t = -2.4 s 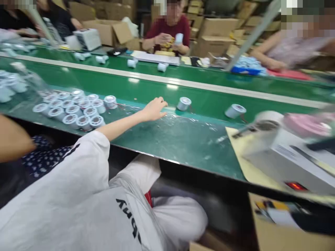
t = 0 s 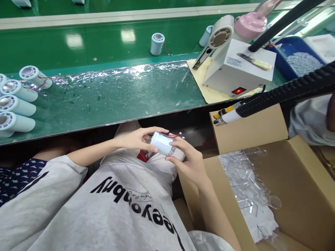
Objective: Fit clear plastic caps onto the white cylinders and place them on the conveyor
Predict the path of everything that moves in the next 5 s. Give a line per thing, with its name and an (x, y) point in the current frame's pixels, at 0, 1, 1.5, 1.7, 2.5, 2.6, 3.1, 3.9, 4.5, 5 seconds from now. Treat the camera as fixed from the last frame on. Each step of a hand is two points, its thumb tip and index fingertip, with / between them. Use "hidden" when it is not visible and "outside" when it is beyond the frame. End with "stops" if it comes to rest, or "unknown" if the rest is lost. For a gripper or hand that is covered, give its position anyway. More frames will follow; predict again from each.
white cylinder with wires: (162, 144) (163, 149) (163, 150) (164, 151) (164, 146) (163, 146) (163, 152) (129, 36) (136, 45) (136, 45)
white cylinder with wires: hidden hidden (49, 97) (49, 97) (49, 97) (49, 97) (49, 97) (26, 96) (8, 95) (81, 106)
clear plastic cap: (172, 149) (173, 152) (174, 154) (174, 154) (174, 150) (173, 151) (172, 155) hidden hidden hidden
left hand: (159, 154)/(169, 133) (156, 161)/(174, 140) (155, 162)/(173, 142) (155, 162)/(174, 142) (159, 158)/(170, 138) (160, 156)/(168, 136) (155, 162)/(170, 139) (144, 32)/(134, 28) (63, 83)/(58, 83) (96, 102)/(104, 106)
right hand: (165, 155)/(167, 145) (174, 151)/(171, 143) (179, 142)/(168, 147) (177, 139)/(163, 149) (179, 146)/(170, 143) (176, 153)/(176, 141) (166, 163)/(164, 147) (234, 169)/(235, 178) unknown

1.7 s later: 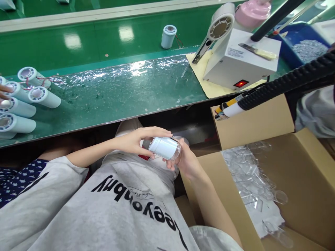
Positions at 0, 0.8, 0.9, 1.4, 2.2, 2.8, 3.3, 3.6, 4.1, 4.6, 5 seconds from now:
white cylinder with wires: (164, 148) (164, 143) (163, 143) (163, 148) (125, 31) (133, 40) stops
white cylinder with wires: (44, 97) (44, 97) (44, 97) (44, 97) (22, 96) (5, 96) (77, 105) (145, 144) (158, 139) (161, 139) (163, 143)
clear plastic cap: hidden hidden hidden hidden hidden hidden hidden (165, 131) (171, 141) (172, 143) (173, 146)
left hand: (156, 159)/(174, 139) (160, 155)/(170, 134) (160, 153)/(168, 133) (155, 159)/(170, 135) (140, 26)/(130, 23) (61, 83)/(56, 83) (94, 100)/(102, 105) (157, 135)/(154, 140) (160, 153)/(166, 134) (160, 150)/(166, 129) (159, 157)/(172, 133)
right hand: (177, 135)/(164, 146) (180, 142)/(170, 140) (177, 150)/(176, 137) (167, 160)/(165, 144) (237, 164)/(239, 173) unknown

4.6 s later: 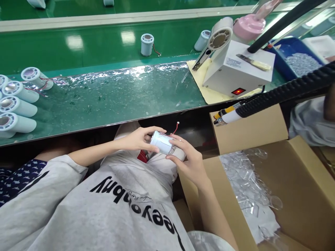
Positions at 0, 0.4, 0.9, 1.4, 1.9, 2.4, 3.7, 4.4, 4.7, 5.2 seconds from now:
white cylinder with wires: (162, 142) (163, 147) (164, 148) (165, 152) (164, 153) (167, 149) (192, 150) (183, 159) (181, 160) (180, 162)
clear plastic cap: (172, 147) (173, 150) (174, 153) (176, 156) (176, 156) (177, 154) (198, 157) (193, 164) (190, 166) (190, 168)
left hand: (160, 154)/(166, 133) (159, 161)/(172, 137) (158, 162)/(173, 139) (157, 165)/(174, 140) (155, 167)/(174, 145) (160, 161)/(176, 136) (176, 160)/(197, 140) (171, 171)/(195, 151) (170, 172)/(193, 153) (168, 174)/(192, 155)
right hand: (166, 154)/(167, 142) (167, 159)/(170, 144) (167, 160)/(172, 148) (168, 161)/(173, 152) (168, 164)/(173, 148) (175, 156)/(175, 144) (188, 163)/(196, 148) (193, 165)/(188, 154) (196, 162)/(184, 157) (196, 154)/(173, 161)

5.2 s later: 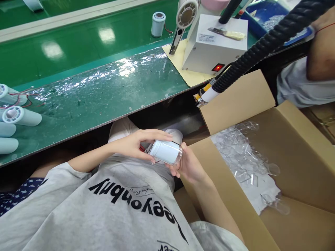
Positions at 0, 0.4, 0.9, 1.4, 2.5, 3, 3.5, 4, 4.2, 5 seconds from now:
white cylinder with wires: (165, 151) (165, 149) (167, 149) (166, 149) (120, 44) (129, 41) stops
white cylinder with wires: (22, 116) (22, 116) (22, 116) (22, 116) (22, 116) (16, 122) (99, 126) (145, 133) (146, 138) (149, 141)
left hand: (156, 165)/(176, 142) (159, 162)/(172, 140) (158, 163)/(173, 135) (157, 160)/(171, 135) (126, 34)/(119, 31) (50, 107)/(38, 99) (105, 111)/(114, 122) (152, 145)/(154, 128) (150, 153)/(156, 132) (148, 155)/(161, 130)
right hand: (180, 140)/(163, 151) (177, 144)/(163, 151) (171, 160)/(171, 140) (172, 156)/(167, 139) (187, 128)/(185, 125) unknown

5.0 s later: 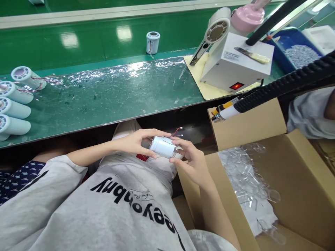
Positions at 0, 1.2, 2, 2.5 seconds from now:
white cylinder with wires: (163, 146) (164, 147) (199, 132) (202, 139)
clear plastic cap: (174, 150) (174, 151) (202, 141) (210, 149)
left hand: (159, 160)/(174, 138) (158, 159)/(173, 134) (195, 137)/(198, 126) (193, 144)/(201, 141)
right hand: (168, 157)/(170, 143) (178, 144)/(171, 143) (213, 129)/(199, 134) (229, 140)/(203, 143)

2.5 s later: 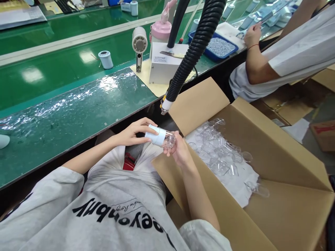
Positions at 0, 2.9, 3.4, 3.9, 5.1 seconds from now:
white cylinder with wires: (155, 135) hidden (111, 55) stops
white cylinder with wires: hidden hidden (51, 115) (80, 111) (120, 150)
right hand: (175, 129)/(165, 137) (281, 191)/(270, 184) unknown

